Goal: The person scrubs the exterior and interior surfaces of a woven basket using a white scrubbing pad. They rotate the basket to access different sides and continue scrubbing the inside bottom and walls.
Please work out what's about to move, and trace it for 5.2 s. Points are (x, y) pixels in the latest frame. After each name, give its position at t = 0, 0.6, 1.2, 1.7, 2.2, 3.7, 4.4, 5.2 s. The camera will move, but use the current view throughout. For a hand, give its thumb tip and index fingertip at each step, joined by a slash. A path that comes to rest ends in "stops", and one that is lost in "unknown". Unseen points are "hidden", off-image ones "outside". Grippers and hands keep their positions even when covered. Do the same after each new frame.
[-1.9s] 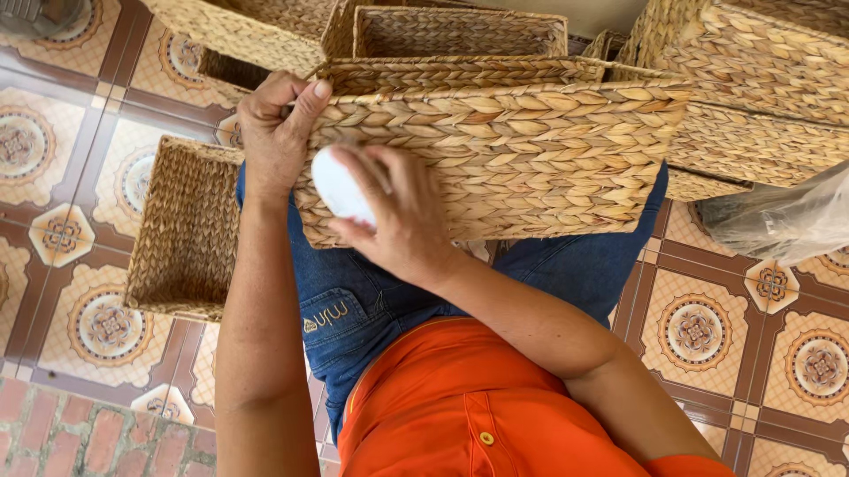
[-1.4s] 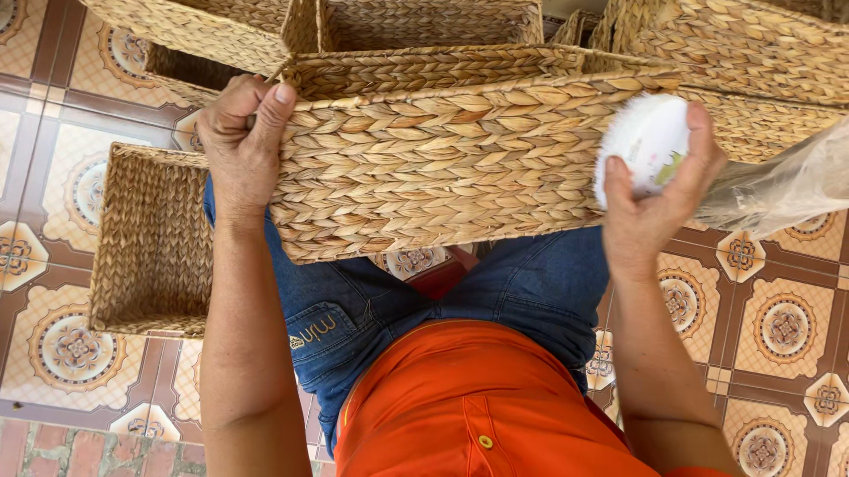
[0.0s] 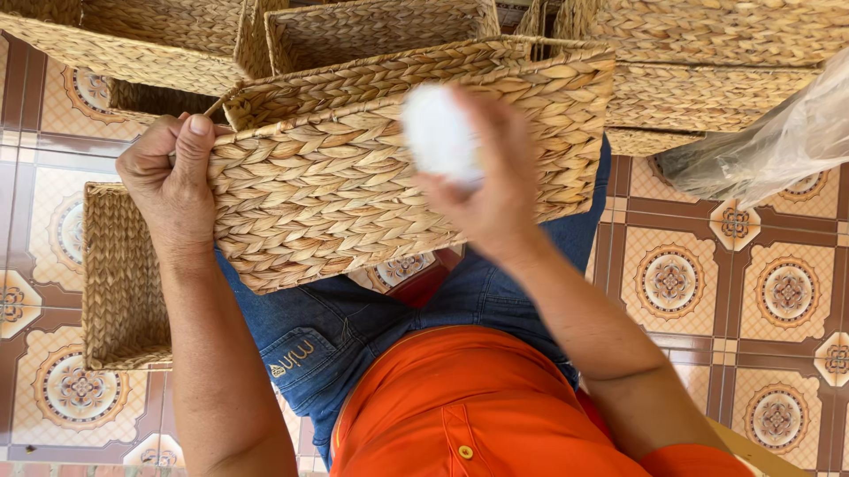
white oval scrub brush: (442, 135) (428, 142) (320, 174) (469, 161) (553, 158) (469, 237) (467, 229) (579, 181)
right hand: (426, 176)/(471, 103) (414, 185)/(457, 111) (324, 209)/(345, 133) (447, 192)/(502, 136) (516, 186)/(578, 136) (461, 270)/(495, 223) (453, 264)/(482, 209) (546, 204)/(600, 152)

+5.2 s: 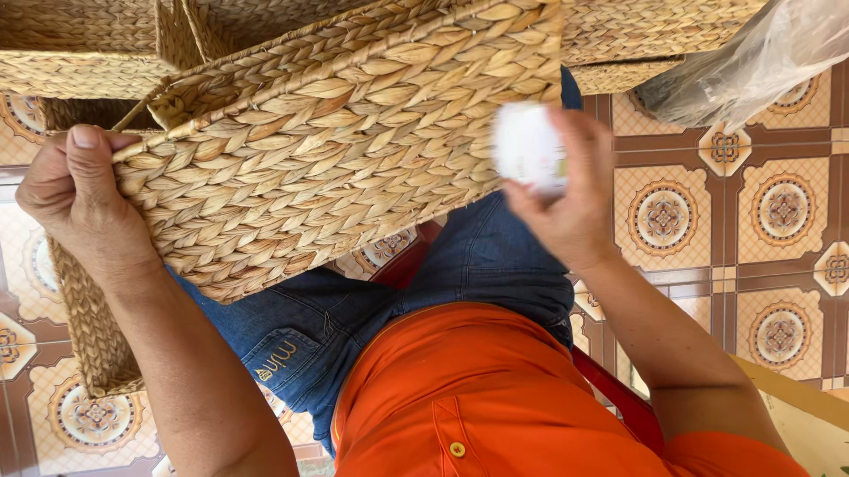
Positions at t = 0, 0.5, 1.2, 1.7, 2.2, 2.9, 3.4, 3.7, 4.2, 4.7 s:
long woven basket: (345, 143) (344, 140) (343, 143) (344, 139) (342, 145) (344, 143) (340, 147) (328, 154) (295, 161) (274, 169)
white oval scrub brush: (529, 148) (432, 150) (494, 87) (414, 149) (382, 142) (368, 129) (353, 128) (236, 178) (123, 223) (269, 153)
left hand: (88, 141)/(132, 160) (83, 133)/(127, 157) (84, 132)/(131, 157) (80, 132)/(126, 151) (82, 133)/(129, 161) (81, 137)/(126, 156) (66, 135)/(114, 171) (48, 144)/(122, 146) outside/(90, 124) outside/(74, 129)
right hand: (500, 177)/(546, 113) (417, 187)/(444, 112) (468, 125)/(517, 54) (409, 178)/(440, 100) (371, 182)/(401, 101) (366, 171)/(396, 86) (346, 176)/(371, 99) (245, 221)/(219, 144) (145, 263)/(99, 182) (263, 189)/(255, 119)

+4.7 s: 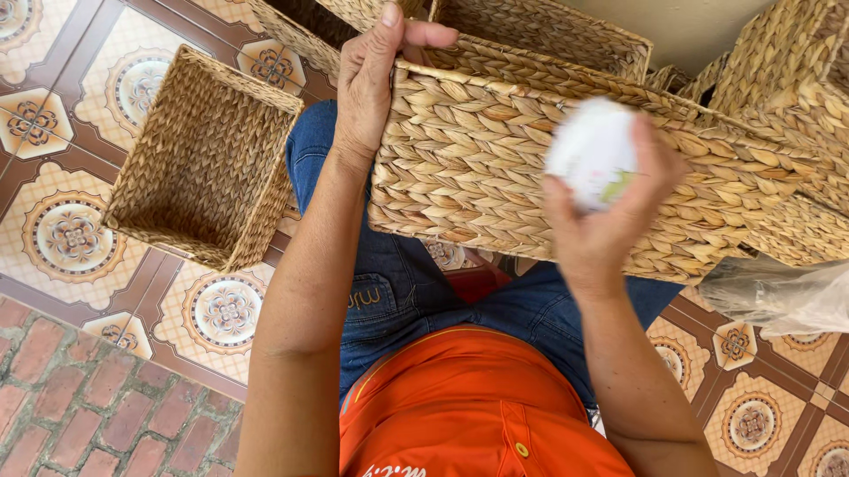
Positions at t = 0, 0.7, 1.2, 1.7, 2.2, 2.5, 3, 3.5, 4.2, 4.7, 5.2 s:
long woven basket: (577, 166) (577, 169) (577, 171) (585, 173) (591, 173) (596, 170) (596, 171) (595, 170) (598, 168) (590, 168) (591, 170)
white oval scrub brush: (593, 154) (552, 175) (574, 190) (413, 167) (445, 188) (472, 201) (391, 219) (505, 251) (501, 248) (581, 253) (466, 202)
left hand: (388, 16)/(448, 39) (382, 20)/(447, 38) (385, 23)/(447, 35) (377, 20)/(431, 20) (421, 19)/(456, 26) (422, 23)/(452, 34) (415, 28)/(428, 63) (408, 35)/(425, 56) (402, 38)/(417, 51) (403, 39)/(420, 52) (397, 26)/(423, 66)
right hand: (540, 172)/(629, 128) (511, 200)/(576, 149) (528, 209)/(594, 158) (402, 207)/(433, 134) (428, 218)/(468, 159) (449, 232)/(486, 167) (389, 258)/(403, 195) (481, 275)/(515, 226) (478, 269)/(515, 220) (540, 267)/(596, 220) (452, 234)/(482, 171)

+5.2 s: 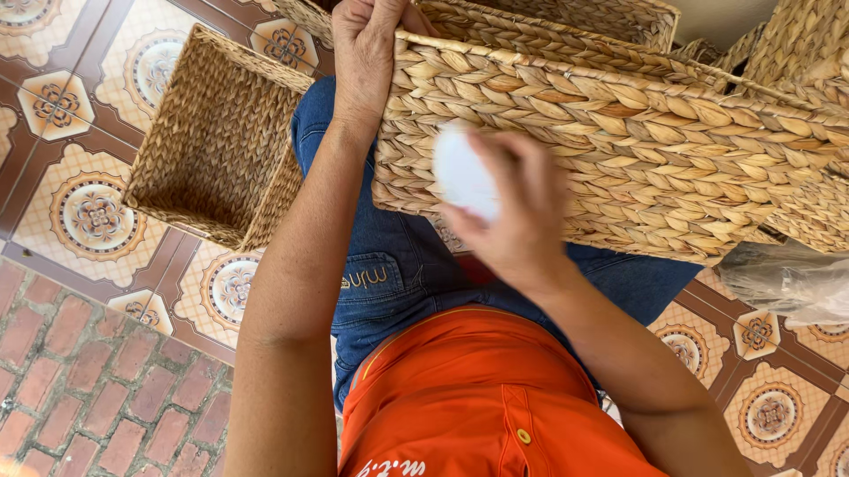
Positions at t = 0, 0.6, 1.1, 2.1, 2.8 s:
white oval scrub brush: (467, 172) (436, 147) (572, 134) (486, 114) (490, 156)
left hand: outside/(423, 32) outside/(427, 7) outside outside outside
right hand: (453, 207)/(483, 138) (430, 187)/(459, 112) (527, 163)/(606, 106) (460, 160)/(514, 82) (447, 191)/(488, 116)

